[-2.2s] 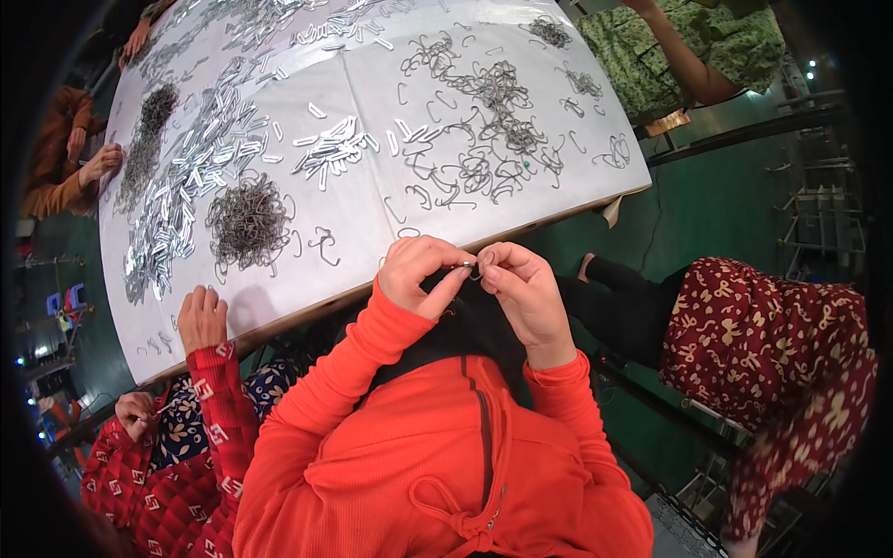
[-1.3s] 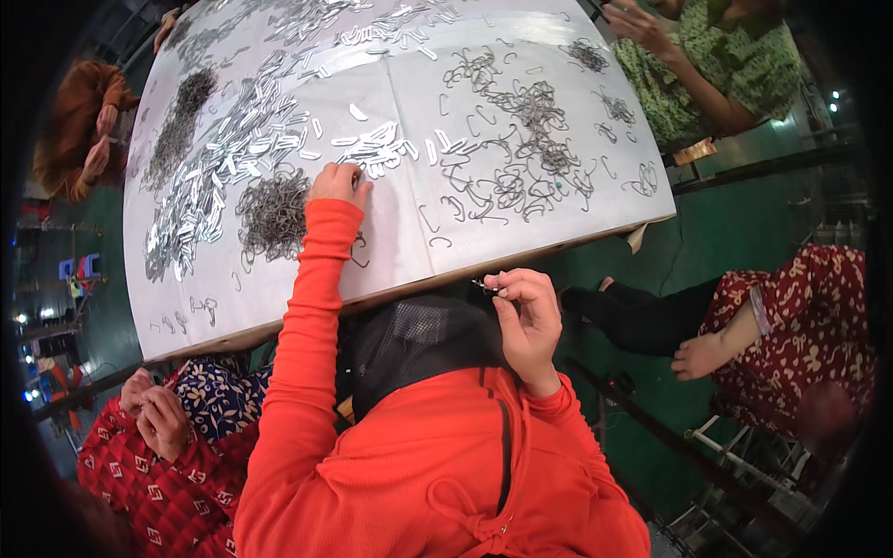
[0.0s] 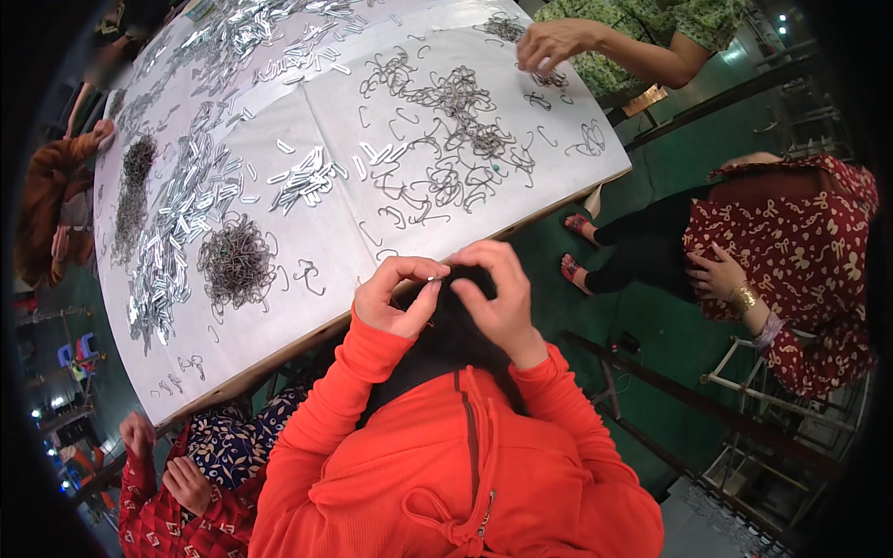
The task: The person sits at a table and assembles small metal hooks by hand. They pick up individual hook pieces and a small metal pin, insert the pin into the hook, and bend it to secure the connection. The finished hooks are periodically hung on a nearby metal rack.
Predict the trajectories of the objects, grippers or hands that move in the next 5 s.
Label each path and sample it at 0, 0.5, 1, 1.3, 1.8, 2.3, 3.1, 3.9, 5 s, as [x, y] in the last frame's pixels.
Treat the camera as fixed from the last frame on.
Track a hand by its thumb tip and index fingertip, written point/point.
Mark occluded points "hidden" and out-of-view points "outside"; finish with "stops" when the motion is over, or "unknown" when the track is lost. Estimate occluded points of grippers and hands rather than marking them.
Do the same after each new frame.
chain of metal clips and hooks: [433, 282] [436, 290] [437, 290] [443, 291] [445, 287] [442, 285] [451, 283] [459, 276] [454, 268]
curved wire hook: hidden hidden hidden [470, 159] [454, 278] [448, 277] [456, 272] hidden hidden
left hand: [430, 284]/[429, 272] [432, 296]/[433, 283] [433, 295]/[434, 283] [438, 298]/[440, 288] [441, 290]/[438, 279] [433, 290]/[432, 276] [440, 292]/[440, 280] [300, 204]/[298, 196] [370, 227]/[369, 208]
right hand: [457, 275]/[468, 262] [450, 174]/[464, 173] [472, 160]/[478, 159] [467, 164]/[469, 159] [461, 273]/[457, 269] [453, 270]/[451, 271] [464, 265]/[462, 268] [483, 276]/[491, 273] [461, 268]/[469, 260]

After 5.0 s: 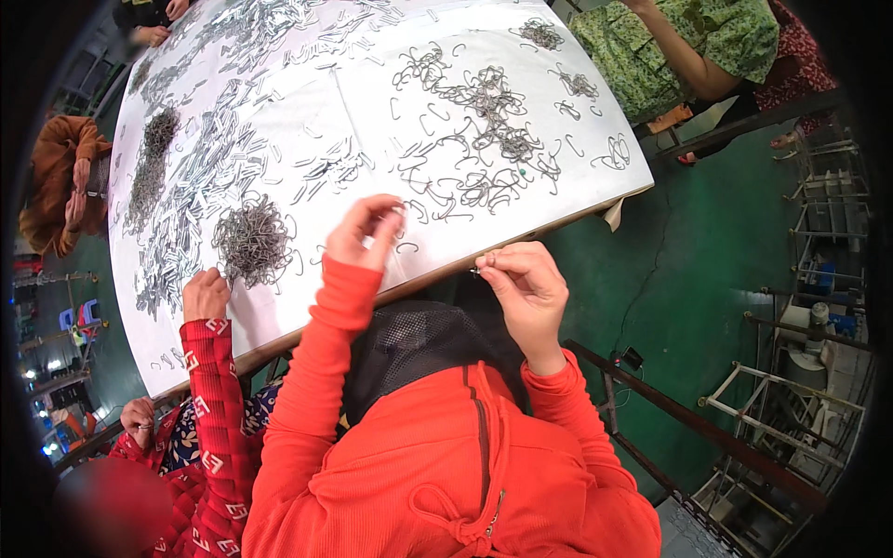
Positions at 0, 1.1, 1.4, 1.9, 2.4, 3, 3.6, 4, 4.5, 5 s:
chain of metal clips and hooks: [476, 271] [445, 274] [453, 277] [456, 273] [461, 263] [461, 261] [483, 267] [491, 283] [603, 264] [715, 309]
flat silver metal clip: [399, 211] [449, 272] [455, 275] [457, 272] [463, 262] [461, 258] hidden hidden hidden hidden
curved wire hook: hidden hidden hidden hidden [493, 179] [482, 269] hidden hidden hidden hidden
left hand: [394, 220]/[394, 201] [444, 279]/[449, 265] [449, 283]/[452, 272] [454, 279]/[457, 269] [459, 271]/[462, 258] [458, 271]/[462, 250] [468, 281]/[472, 245] [443, 275]/[452, 249] [453, 317]/[460, 305] [457, 324]/[466, 314]
right hand: [482, 271]/[492, 264] [496, 216]/[498, 208] [484, 172]/[488, 170] [491, 173]/[497, 171] [490, 177]/[496, 174] [497, 263]/[493, 262] [494, 270]/[490, 254] [541, 282]/[557, 278] [720, 269]/[732, 264] [841, 383]/[848, 367]

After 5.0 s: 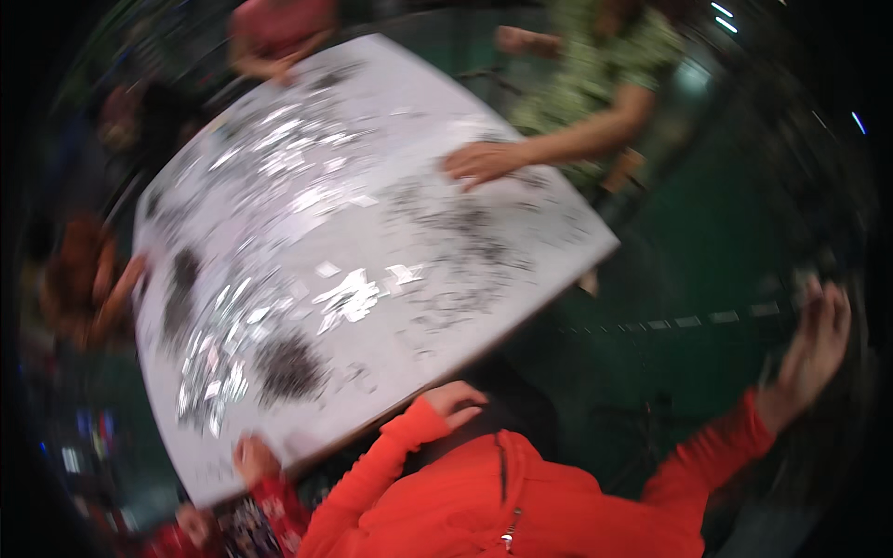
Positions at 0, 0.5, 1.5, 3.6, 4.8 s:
chain of metal clips and hooks: [687, 322] [777, 418] hidden hidden hidden
left hand: [476, 412]/[482, 402] [466, 369]/[471, 365] [490, 382]/[494, 374] [469, 382]/[474, 377] [466, 386]/[471, 382]
right hand: [828, 307]/[831, 289] [832, 406]/[836, 401] unknown

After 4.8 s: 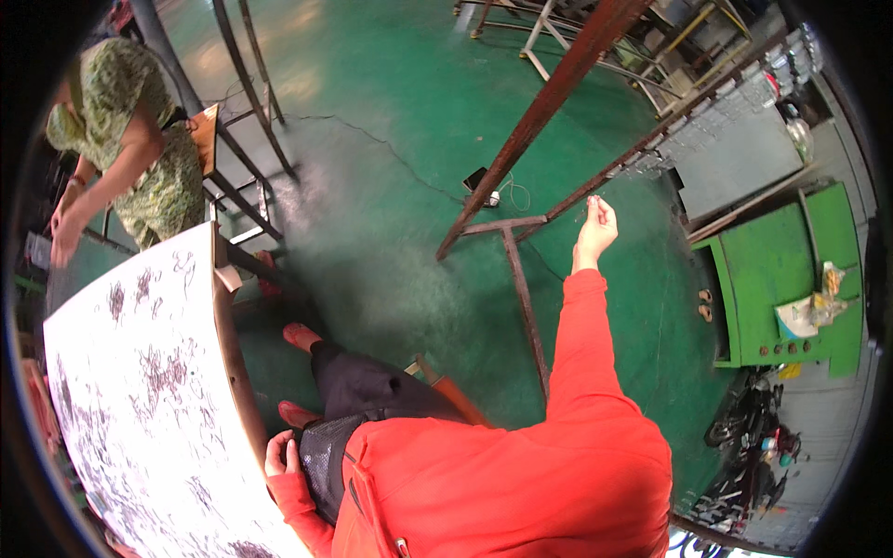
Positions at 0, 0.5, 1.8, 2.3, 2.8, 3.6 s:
curved wire hook: [582, 212] [457, 219] [284, 410] [285, 393] [275, 405] [276, 422]
handful of silver metal clips: hidden hidden hidden [182, 523] [191, 472] [198, 468]
left hand: [292, 441]/[291, 433] [294, 445]/[290, 437] [179, 486]/[177, 490] [180, 515]/[179, 523] [189, 464]/[184, 465] [198, 460]/[192, 462]
right hand: [592, 198]/[595, 196] [453, 221]/[450, 218] [288, 408]/[280, 410] [289, 392]/[283, 392] [278, 402]/[271, 402] [279, 419]/[274, 420]

